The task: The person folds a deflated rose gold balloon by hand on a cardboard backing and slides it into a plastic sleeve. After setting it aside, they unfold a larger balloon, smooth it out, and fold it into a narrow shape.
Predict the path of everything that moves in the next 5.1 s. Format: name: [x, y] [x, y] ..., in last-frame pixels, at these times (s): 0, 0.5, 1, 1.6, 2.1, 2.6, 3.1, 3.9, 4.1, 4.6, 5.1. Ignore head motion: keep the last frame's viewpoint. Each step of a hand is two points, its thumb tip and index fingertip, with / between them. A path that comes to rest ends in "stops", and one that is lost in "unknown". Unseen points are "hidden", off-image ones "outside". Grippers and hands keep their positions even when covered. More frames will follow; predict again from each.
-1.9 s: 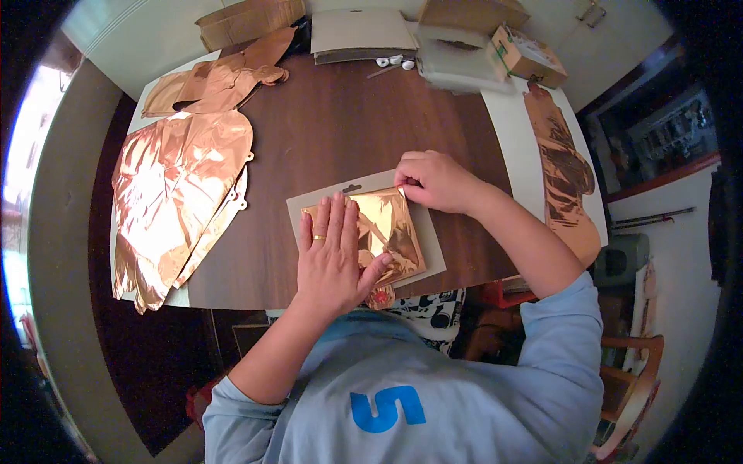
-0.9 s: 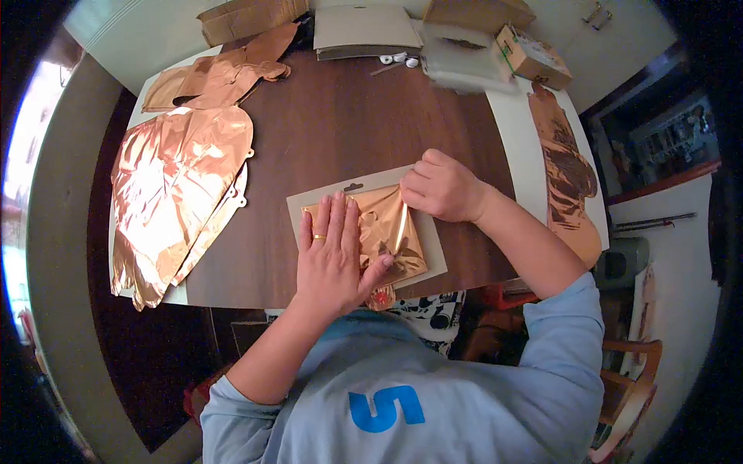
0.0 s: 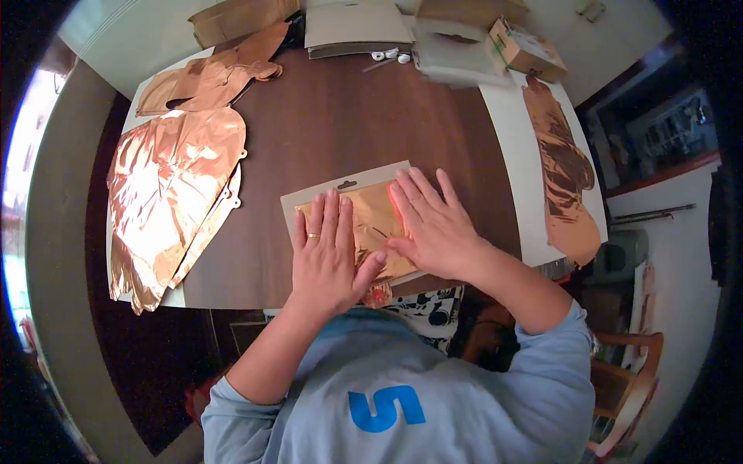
small folded rose gold balloon: [365, 234] [360, 235] [366, 230] [365, 230] [358, 231] [359, 231] [356, 234] [353, 238] stops
left hand: [380, 253]/[341, 201] [367, 252]/[344, 202] [363, 241]/[343, 196] [363, 244]/[342, 198] [365, 246]/[342, 199] [356, 245]/[340, 197] [363, 250]/[336, 200] [309, 208]/[301, 184] [311, 211]/[301, 186] [347, 285]/[352, 256] [343, 293]/[357, 263]
right hand: [393, 240]/[398, 184] [374, 253]/[374, 206] [359, 333]/[366, 271] [396, 323]/[412, 265] [346, 244]/[359, 188] [365, 239]/[378, 184] [366, 238]/[378, 184] [371, 237]/[385, 183] [370, 236]/[385, 182] unknown

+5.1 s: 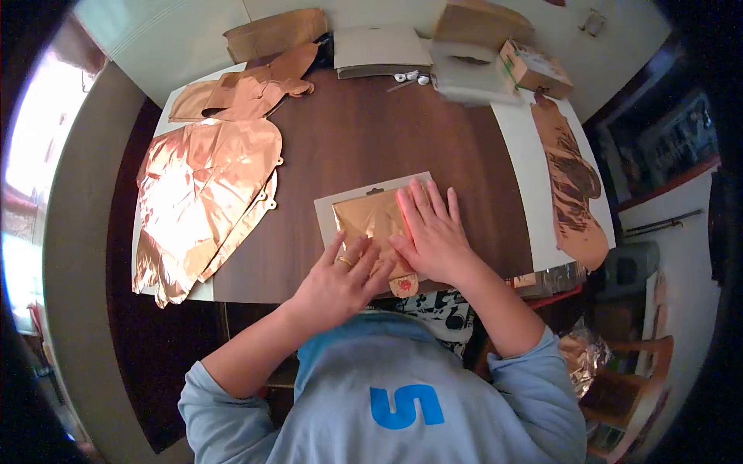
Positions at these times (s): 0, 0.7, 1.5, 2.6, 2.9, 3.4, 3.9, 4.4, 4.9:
small folded rose gold balloon: [377, 234] [389, 233] [389, 232] [395, 237] [392, 239] [396, 229] [388, 243] stops
small white ribbon roll: [424, 80] [424, 80] [463, 132] hidden hidden hidden hidden hidden hidden
left hand: [370, 287]/[384, 258] [362, 282]/[371, 247] [363, 276]/[371, 244] [356, 241]/[370, 224] [352, 239]/[370, 219] [357, 255]/[371, 237] [380, 303]/[380, 247] [390, 280]/[365, 214] [340, 212]/[333, 190]
right hand: [394, 237]/[406, 190] [428, 131]/[428, 123] [463, 134]/[467, 134] [414, 301]/[406, 273] [416, 283]/[409, 267] [416, 229]/[434, 212] [414, 226]/[416, 192] [392, 232]/[405, 187] [393, 230]/[408, 185]

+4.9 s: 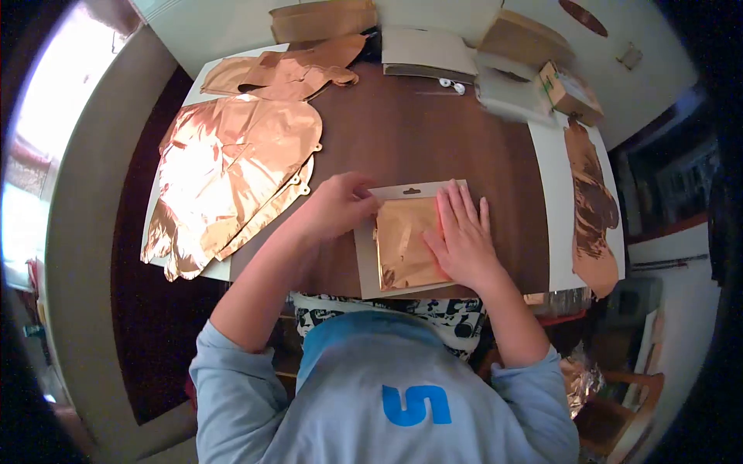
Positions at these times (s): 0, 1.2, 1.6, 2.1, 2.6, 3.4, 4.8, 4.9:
small folded rose gold balloon: [417, 242] [422, 244] [447, 278] [489, 273] [505, 274] [476, 293] [460, 305] [459, 306]
cardboard backing card: [416, 240] [416, 240] [435, 277] [476, 273] [490, 277] [461, 289] [456, 297] [454, 298]
clear plastic sleeve with printed warning: hidden hidden hidden hidden [513, 95] [475, 193] [450, 222] [449, 222]
left hand: [376, 207]/[369, 184] [418, 259]/[408, 206] [437, 301]/[434, 245] [496, 112]/[492, 105] [506, 92]/[503, 89] [447, 225]/[462, 207] [432, 251]/[426, 244] [432, 256]/[427, 247]
right hand: [425, 233]/[445, 190] [470, 249]/[482, 222] [446, 321]/[437, 314] [499, 297]/[496, 283] [506, 311]/[500, 309] [497, 312]/[486, 286] [472, 329]/[468, 327] [468, 331]/[464, 327]

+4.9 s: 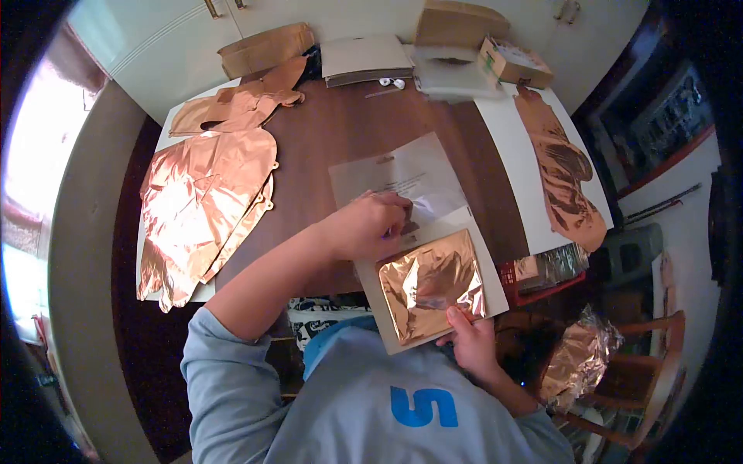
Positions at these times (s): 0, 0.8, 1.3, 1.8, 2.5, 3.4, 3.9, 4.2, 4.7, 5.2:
small folded rose gold balloon: [432, 285] [409, 277] [400, 280] [392, 342] [387, 278] [390, 256] [386, 244] [385, 238] [374, 224] [374, 225]
cardboard backing card: [430, 281] [410, 270] [403, 271] [393, 333] [388, 270] [390, 248] [380, 217] stops
clear plastic sleeve with printed warning: [403, 206] [400, 201] [391, 238] [393, 314] [390, 272] [392, 252] [388, 243] [386, 234] [377, 219] [376, 221]
thin translucent straw: [382, 93] [382, 93] [382, 93] [382, 93] [382, 93] [382, 93] [382, 93] [382, 93] [382, 93] [399, 141]
left hand: [393, 242]/[387, 234] [351, 224]/[329, 189] [362, 282]/[374, 268] [338, 318]/[363, 322] [366, 345]/[338, 297] [356, 324]/[325, 275] [377, 298]/[370, 245] [390, 291]/[391, 243] [385, 278]/[383, 235] [379, 281]/[386, 252]
right hand: [450, 310]/[446, 308] [430, 305]/[423, 304] [426, 310]/[414, 305] [459, 289]/[444, 277] [443, 307]/[447, 278] [445, 307]/[456, 285] [417, 297]/[403, 295] [409, 285]/[395, 292] [410, 128]/[411, 129] [414, 144]/[417, 141]

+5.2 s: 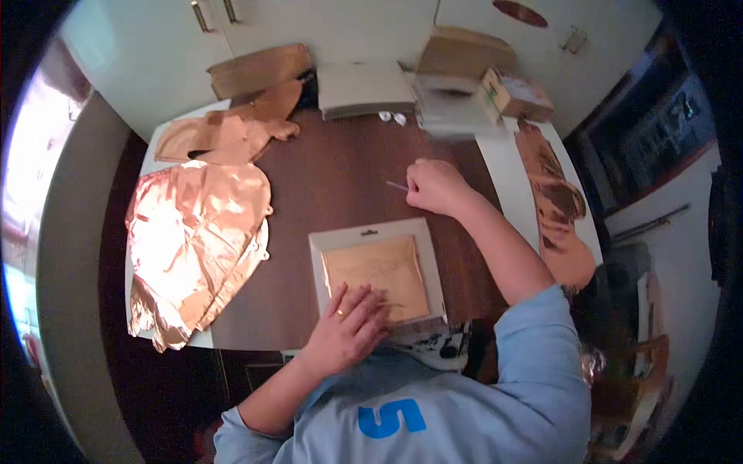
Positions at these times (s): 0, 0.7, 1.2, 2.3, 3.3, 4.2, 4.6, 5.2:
thin translucent straw: [399, 187] [417, 319] [417, 319] hidden hidden hidden hidden hidden
thin adhesive liner strip: hidden hidden hidden hidden hidden [419, 328] [415, 363] hidden
left hand: [378, 334]/[387, 309] [382, 327]/[386, 318] [385, 329]/[387, 321] [407, 348]/[418, 323] [406, 350]/[418, 322] [406, 350]/[415, 324] [408, 349]/[417, 322] [292, 372]/[290, 369]
right hand: [415, 191]/[418, 187] [435, 330]/[436, 319] [439, 326]/[440, 307] [446, 346]/[451, 341] [450, 328]/[453, 323] [445, 327]/[450, 323] [428, 375]/[434, 373] [429, 331]/[432, 326]

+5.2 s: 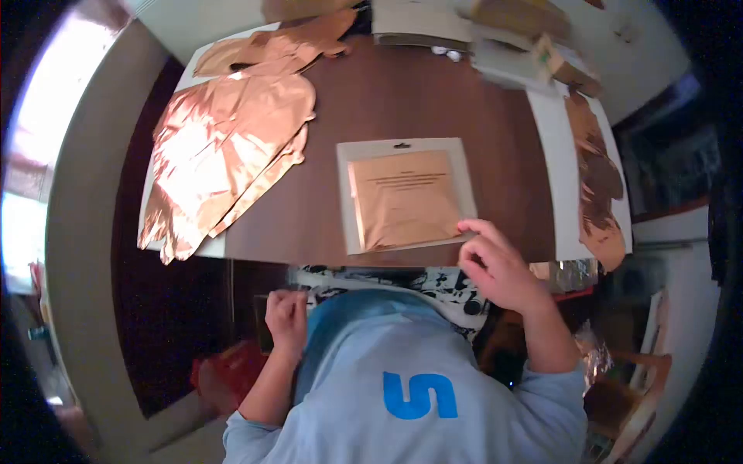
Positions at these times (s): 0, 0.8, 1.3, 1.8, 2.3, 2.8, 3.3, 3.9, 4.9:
small folded rose gold balloon: [404, 200] [404, 200] [404, 200] [419, 213] [432, 224] [419, 225] [526, 341] hidden hidden
cardboard backing card: [406, 195] [406, 195] [406, 195] [418, 209] [425, 222] [412, 221] [520, 337] hidden hidden
clear plastic sleeve with printed warning: [406, 197] [407, 199] [413, 201] [421, 209] [432, 220] [419, 220] [523, 336] hidden hidden
large rose gold foil balloon: [223, 153] [223, 153] [223, 153] [223, 153] [223, 153] [223, 153] [223, 153] [223, 153] [223, 127]
left hand: [304, 297]/[302, 294] [283, 327]/[296, 327] [282, 338]/[275, 331] [364, 274]/[374, 263] [364, 262]/[361, 241] [386, 277]/[406, 252] [450, 349]/[477, 343] [348, 294]/[360, 284] [203, 163]/[200, 166]
right hand: [464, 264]/[469, 259] [463, 273]/[469, 269] [471, 280]/[473, 262] [467, 275]/[467, 250] [470, 265]/[493, 240] [480, 273]/[495, 257] [552, 334]/[548, 321] [555, 263]/[559, 260] [224, 159]/[212, 141]

